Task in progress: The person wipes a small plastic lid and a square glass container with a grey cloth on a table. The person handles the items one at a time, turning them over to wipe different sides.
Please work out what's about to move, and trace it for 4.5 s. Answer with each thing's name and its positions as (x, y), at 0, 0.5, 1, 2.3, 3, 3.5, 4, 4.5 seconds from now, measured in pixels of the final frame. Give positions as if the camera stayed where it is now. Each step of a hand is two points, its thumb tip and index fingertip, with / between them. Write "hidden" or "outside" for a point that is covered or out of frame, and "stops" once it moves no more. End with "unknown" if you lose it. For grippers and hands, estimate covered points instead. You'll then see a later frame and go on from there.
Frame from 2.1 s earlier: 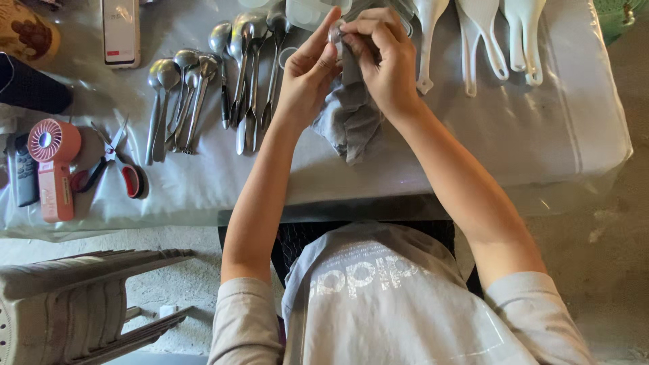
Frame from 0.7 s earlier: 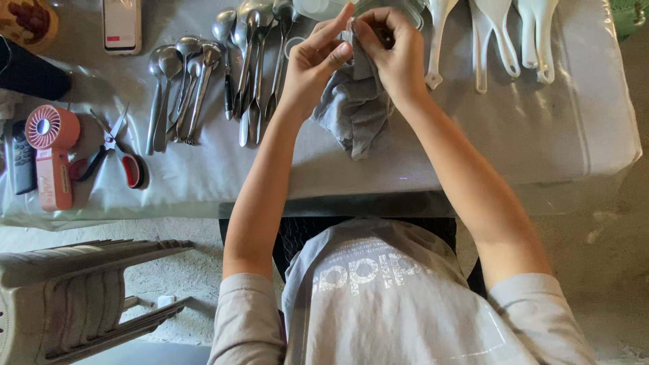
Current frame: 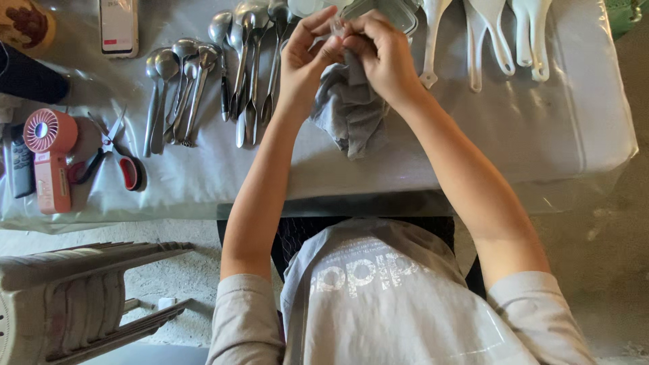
small round clear plastic lid: (339, 27) (339, 28) (337, 29) (350, 28) (347, 30) (354, 31) (347, 34) (342, 19)
left hand: (338, 44)/(334, 11) (337, 44)/(335, 11) (334, 40)/(333, 7) (351, 45)/(350, 25) (343, 42)/(348, 26) (346, 43)/(351, 22) (342, 40)/(350, 29) (335, 37)/(335, 7)
right hand: (347, 37)/(349, 30) (350, 30)/(356, 26) (347, 36)/(350, 31) (361, 21)/(366, 18) (356, 28)/(363, 21) (360, 25)/(367, 20) (356, 31)/(363, 21) (344, 40)/(348, 31)

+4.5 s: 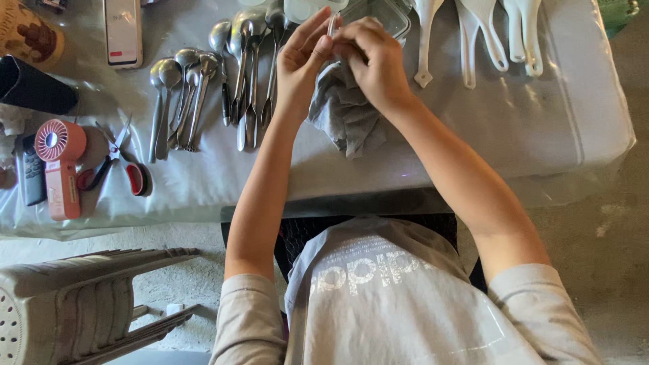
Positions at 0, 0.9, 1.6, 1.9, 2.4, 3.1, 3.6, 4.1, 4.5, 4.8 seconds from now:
small round clear plastic lid: (333, 25) (336, 40) (317, 28) (324, 36) (322, 32) (326, 30) (342, 26) (360, 11) (341, 20) (332, 34)
small translucent plastic cup: (285, 56) (285, 56) hidden hidden hidden hidden hidden (286, 49) (312, 39) (319, 40)
left hand: (326, 43)/(325, 14) (335, 52)/(334, 22) (312, 39)/(308, 10) (323, 44)/(318, 34) (320, 38)/(322, 36) (316, 43)/(319, 36) (337, 53)/(329, 28) (293, 55)/(285, 49) (321, 51)/(304, 20) (326, 54)/(319, 17)
right hand: (335, 45)/(338, 36) (341, 36)/(346, 29) (328, 50)/(335, 32) (329, 46)/(342, 35) (326, 50)/(338, 43) (331, 47)/(344, 44) (340, 33)/(337, 13) (351, 22)/(361, 1) (331, 46)/(342, 4) (328, 57)/(331, 12)

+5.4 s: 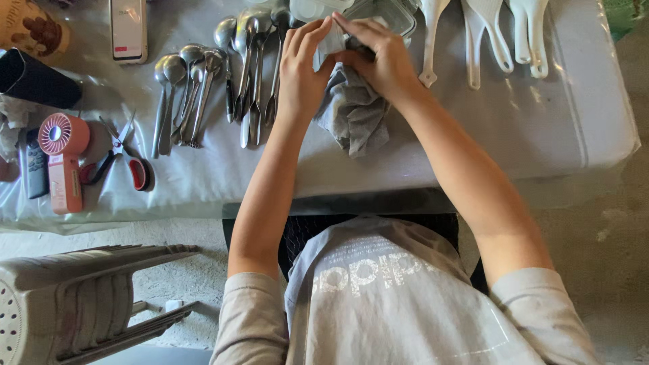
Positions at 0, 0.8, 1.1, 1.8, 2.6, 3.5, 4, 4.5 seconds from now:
small round clear plastic lid: (336, 33) (343, 25) (339, 20) (336, 21) (333, 21) hidden hidden hidden
small translucent plastic cup: (328, 41) (341, 32) (337, 26) (335, 27) (333, 27) hidden hidden hidden
square clear container lid with dark seal: (384, 17) (384, 17) (384, 17) (384, 17) (384, 17) (384, 17) (374, 24) outside
left hand: (336, 56)/(330, 17) (340, 49)/(327, 27) (334, 42)/(307, 7) (349, 79)/(357, 64) (341, 47)/(305, 18) (364, 75)/(358, 45) (347, 83)/(355, 80) (328, 34)/(326, 24)
right hand: (335, 61)/(336, 14) (340, 45)/(342, 11) (341, 40)/(338, 9) outside (344, 37)/(343, 5) unknown

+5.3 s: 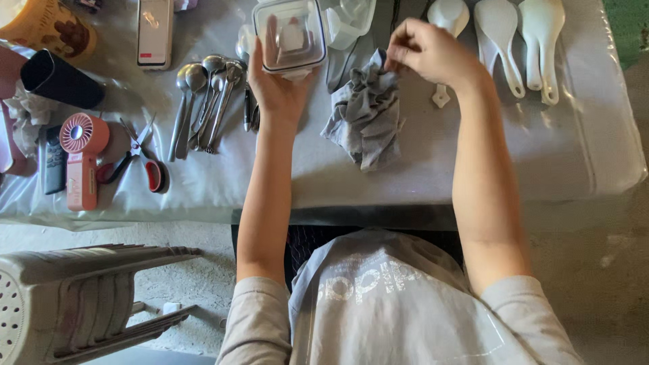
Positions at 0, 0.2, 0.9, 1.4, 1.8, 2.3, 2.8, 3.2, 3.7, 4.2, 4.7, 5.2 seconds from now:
square clear container lid with dark seal: (290, 35) (300, 35) (342, 48) (356, 51) (354, 48) (351, 55) (360, 46) (347, 39) (361, 48) (346, 34) (368, 47) (363, 50)
left hand: (254, 40)/(272, 14) (252, 41)/(285, 13) (341, 58)/(350, 46) (355, 72)/(351, 33) (355, 69)/(345, 33) (334, 52)/(321, 32) (347, 59)/(339, 41) (327, 50)/(315, 33) (348, 62)/(343, 51) (326, 48)/(319, 29) (347, 63)/(337, 57) (347, 63)/(338, 56)
right hand: (389, 62)/(387, 55) (388, 84)/(379, 68) (356, 47)/(363, 38) (361, 42)/(366, 25) (373, 35)/(389, 20) (376, 32)/(380, 34) (376, 33)/(381, 16) (366, 40)/(373, 39) (370, 37)/(368, 25) (364, 37)/(372, 45) (373, 40)/(373, 25) (365, 34)/(368, 30)

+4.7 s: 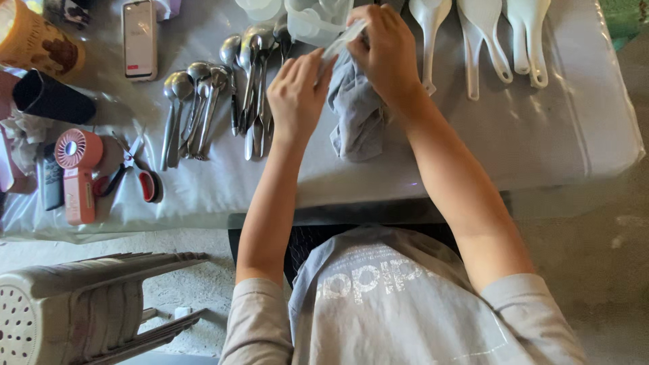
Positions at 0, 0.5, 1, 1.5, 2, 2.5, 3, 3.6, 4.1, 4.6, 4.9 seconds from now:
square clear container lid with dark seal: (342, 45) (338, 48) (331, 45) (339, 39) (335, 46) (319, 34) (339, 48) (332, 39) (326, 46) (318, 53) (322, 45)
left hand: (330, 61)/(320, 54) (330, 61)/(321, 54) (321, 51)/(308, 47) (330, 60)/(321, 47) (331, 58)/(325, 50) (303, 58)/(293, 42) (337, 59)/(331, 64) (322, 57)/(321, 54) (318, 49)/(308, 46) (311, 51)/(307, 43) (312, 55)/(309, 41)
right hand: (356, 34)/(354, 20) (349, 29)/(351, 25) (347, 39)/(350, 16) (375, 22)/(381, 9) (354, 37)/(354, 26) (352, 36)/(362, 40) (365, 30)/(364, 13) (345, 43)/(352, 31) (360, 25)/(365, 1) (359, 24)/(351, 18) (364, 10)/(357, 12)

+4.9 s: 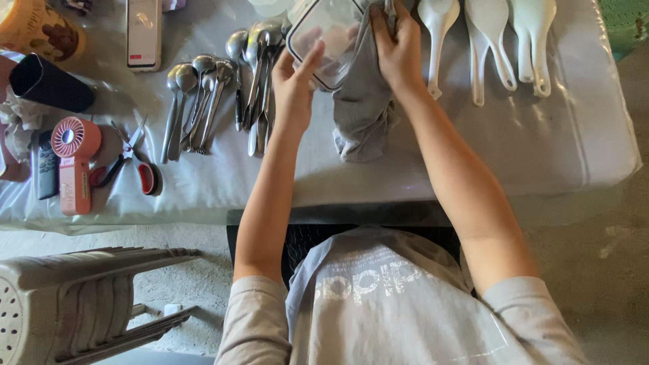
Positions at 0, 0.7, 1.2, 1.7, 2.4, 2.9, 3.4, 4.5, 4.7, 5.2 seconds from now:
grey cloth: (363, 98) (363, 101) (363, 94) (362, 105) (353, 109) (367, 92) (361, 107) (359, 105) (355, 109) (365, 88)
square clear container lid with dark seal: (329, 42) (320, 47) (309, 41) (333, 51) (281, 38) (287, 40) (321, 53) (323, 41) (310, 41) (329, 52)
left hand: (318, 50)/(315, 37) (304, 43)/(302, 36) (306, 44)/(309, 42) (331, 54)/(329, 53) (276, 45)/(279, 40) (281, 46)/(298, 35) (304, 48)/(313, 46) (301, 51)/(307, 39) (290, 42)/(293, 33) (328, 53)/(317, 48)
right hand: (372, 9)/(366, 11) (369, 17)/(372, 28) (357, 29)/(358, 31) (378, 14)/(381, 41) (327, 55)/(341, 58) outside/(412, 9) (355, 28)/(341, 15) (347, 42)/(351, 13) (356, 48)/(347, 45) (371, 31)/(369, 12)

